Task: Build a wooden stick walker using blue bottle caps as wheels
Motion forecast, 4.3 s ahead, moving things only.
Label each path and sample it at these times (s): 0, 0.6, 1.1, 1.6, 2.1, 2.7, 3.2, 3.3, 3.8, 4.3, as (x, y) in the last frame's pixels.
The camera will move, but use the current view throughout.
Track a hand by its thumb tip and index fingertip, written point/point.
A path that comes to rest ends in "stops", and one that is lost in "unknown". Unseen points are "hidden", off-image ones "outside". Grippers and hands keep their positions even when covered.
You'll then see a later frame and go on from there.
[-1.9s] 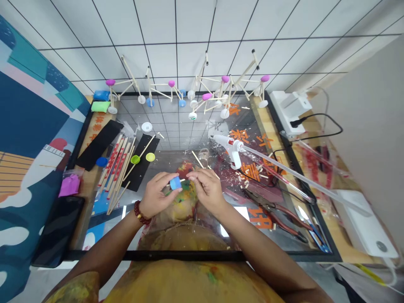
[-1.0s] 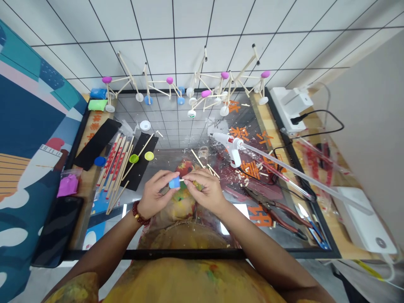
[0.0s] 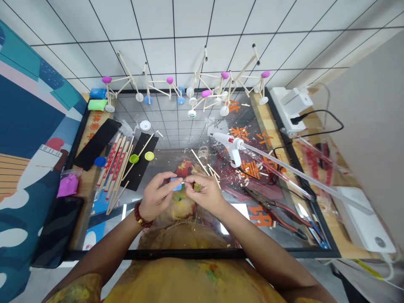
left hand: (171, 188)/(183, 180) (180, 191)/(178, 178) (178, 187)/(178, 178) (177, 186)/(177, 177) (181, 192)/(179, 177) stops
right hand: (187, 184)/(184, 188) (187, 183)/(181, 183) (186, 184)/(181, 182) (189, 180)/(182, 180) (188, 183)/(182, 184) (190, 180)/(185, 182) (195, 183)/(192, 188) (192, 179)/(188, 181) stops

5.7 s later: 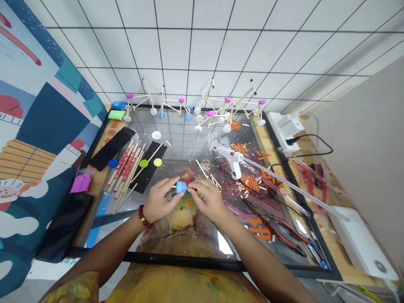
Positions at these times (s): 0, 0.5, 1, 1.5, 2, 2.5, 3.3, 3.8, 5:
blue bottle cap on a stick axle: (181, 187) (186, 184) (187, 187) (185, 189) (196, 186) (188, 185) (182, 187) stops
left hand: (181, 194)/(183, 179) (177, 187)/(177, 186) (179, 190)/(180, 190) (174, 190)/(176, 194) (169, 184)/(167, 188) (175, 184)/(176, 184) stops
right hand: (190, 189)/(187, 188) (194, 185)/(193, 188) (195, 186)/(194, 189) (194, 187)/(192, 191) (199, 182)/(196, 190) (196, 181)/(198, 194) (190, 187)/(189, 192) (192, 186)/(190, 190) (191, 189)/(188, 188)

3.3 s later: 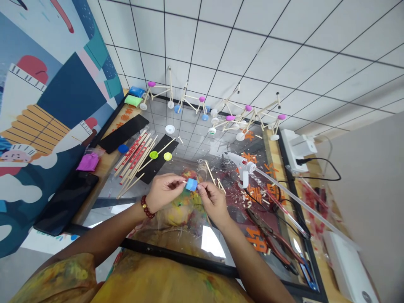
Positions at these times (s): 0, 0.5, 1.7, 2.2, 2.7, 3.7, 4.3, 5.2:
short wooden stick: hidden hidden hidden hidden hidden (221, 187) (214, 184) (198, 187)
left hand: (185, 183)/(187, 183) (184, 181)/(185, 181) (183, 182)/(185, 182) (184, 184)/(186, 184) (183, 178)/(184, 179) (137, 247)/(146, 235) (190, 191)/(189, 177) (192, 191)/(186, 181)
right hand: (199, 186)/(196, 190) (200, 185)/(197, 189) (199, 188)/(196, 186) (200, 188)/(198, 186) (200, 186)/(196, 186) (230, 187)/(227, 187) (219, 189)/(216, 188) (204, 193)/(201, 193)

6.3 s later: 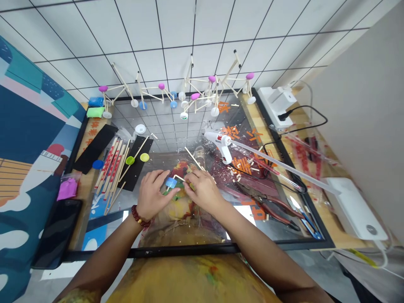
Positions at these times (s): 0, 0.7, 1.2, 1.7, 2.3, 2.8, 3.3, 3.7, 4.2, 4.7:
blue bottle cap on a stick axle: (170, 182) (170, 181) (170, 181) (170, 181) (170, 181) (170, 181) (161, 178) (160, 175) (158, 173) (159, 172)
white hot glue gun: (220, 141) (220, 141) (220, 141) (220, 141) (220, 141) (220, 141) (220, 141) (218, 142) (192, 167) (188, 171)
short wooden stick: (210, 174) (210, 174) (210, 174) (210, 174) (207, 172) (197, 179) (190, 192) stops
left hand: (177, 188)/(171, 172) (173, 189)/(170, 172) (172, 190)/(168, 172) (171, 190)/(170, 172) (165, 192)/(163, 187) (165, 185)/(162, 176) (165, 181)/(162, 171) (164, 180)/(161, 171) (163, 176)/(158, 168) (163, 176)/(158, 168)
right hand: (186, 183)/(185, 182) (214, 175)/(212, 176) (214, 175)/(211, 172) (219, 174)/(215, 171) (215, 177)/(215, 180) (208, 182)/(206, 184) (207, 176)/(207, 177) (215, 156)/(226, 149) (191, 175)/(189, 171) (187, 179)/(186, 174)

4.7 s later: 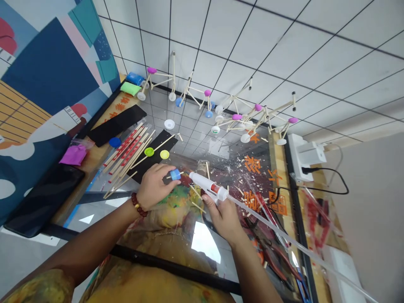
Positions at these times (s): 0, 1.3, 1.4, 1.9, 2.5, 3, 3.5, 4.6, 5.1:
white hot glue gun: (210, 187) (208, 189) (207, 189) (207, 189) (207, 190) (210, 189) (238, 175) stops
short wooden stick: (196, 193) (196, 193) (196, 193) (196, 193) (196, 193) (196, 193) (196, 193) (196, 190) (189, 180)
right hand: (205, 195)/(202, 187) (204, 196)/(200, 190) (204, 195)/(200, 191) (204, 196)/(199, 191) (204, 196)/(202, 193) (207, 196)/(204, 191) (234, 181)/(233, 174) (202, 193)/(199, 195) (194, 185)/(192, 187)

